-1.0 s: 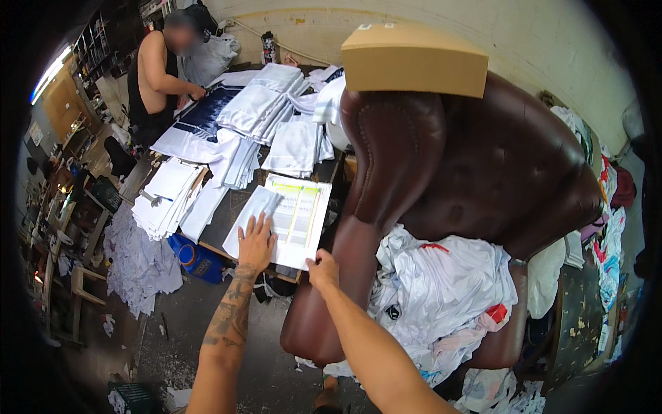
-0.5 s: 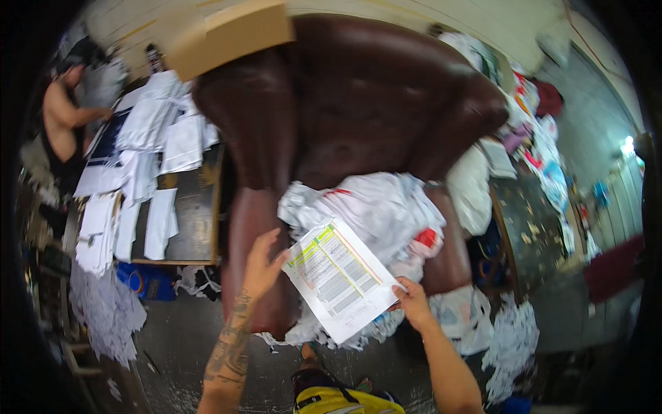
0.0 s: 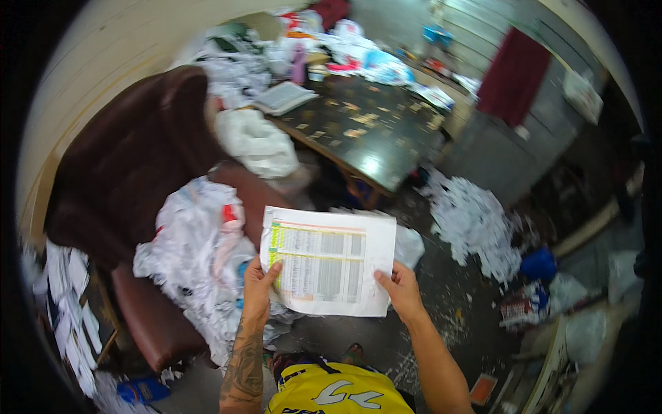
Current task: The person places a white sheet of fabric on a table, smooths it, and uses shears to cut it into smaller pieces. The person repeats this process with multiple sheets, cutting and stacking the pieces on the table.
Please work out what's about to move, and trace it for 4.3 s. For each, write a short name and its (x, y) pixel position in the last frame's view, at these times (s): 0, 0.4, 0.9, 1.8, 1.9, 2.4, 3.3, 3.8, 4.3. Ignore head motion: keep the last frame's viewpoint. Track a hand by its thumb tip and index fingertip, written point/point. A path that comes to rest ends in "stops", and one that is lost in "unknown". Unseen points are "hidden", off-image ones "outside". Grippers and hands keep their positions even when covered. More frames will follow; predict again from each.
stapled printed sheets with yellow-green tables: (327, 262) (468, 237) (497, 197) (473, 128) (465, 122) (431, 105) (429, 81) (432, 67) (429, 90)
left hand: (280, 263)/(280, 254) (418, 244)/(416, 236) (466, 203)/(462, 201) (455, 139)/(450, 139) (448, 133)/(443, 134) (414, 117)/(414, 119) (406, 115)/(405, 115) (412, 110)/(408, 108) (408, 109)/(409, 104)
right hand: (373, 272)/(371, 264) (496, 252)/(492, 248) (515, 211)/(511, 210) (483, 137)/(482, 137) (476, 128)/(475, 130) (446, 108)/(447, 112) (423, 57)/(419, 60) (428, 46)/(426, 50) (437, 96)/(430, 99)

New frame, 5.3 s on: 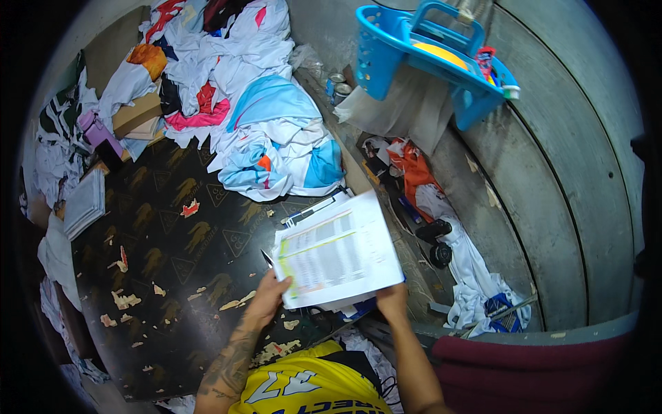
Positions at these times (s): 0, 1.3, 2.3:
red pen: hidden (414, 293) (357, 255)
left hand: (292, 280)/(290, 265) (319, 262)/(306, 250) (241, 344)/(225, 315)
right hand: (377, 281)/(379, 278) (406, 288)/(405, 292) (313, 326)/(324, 309)

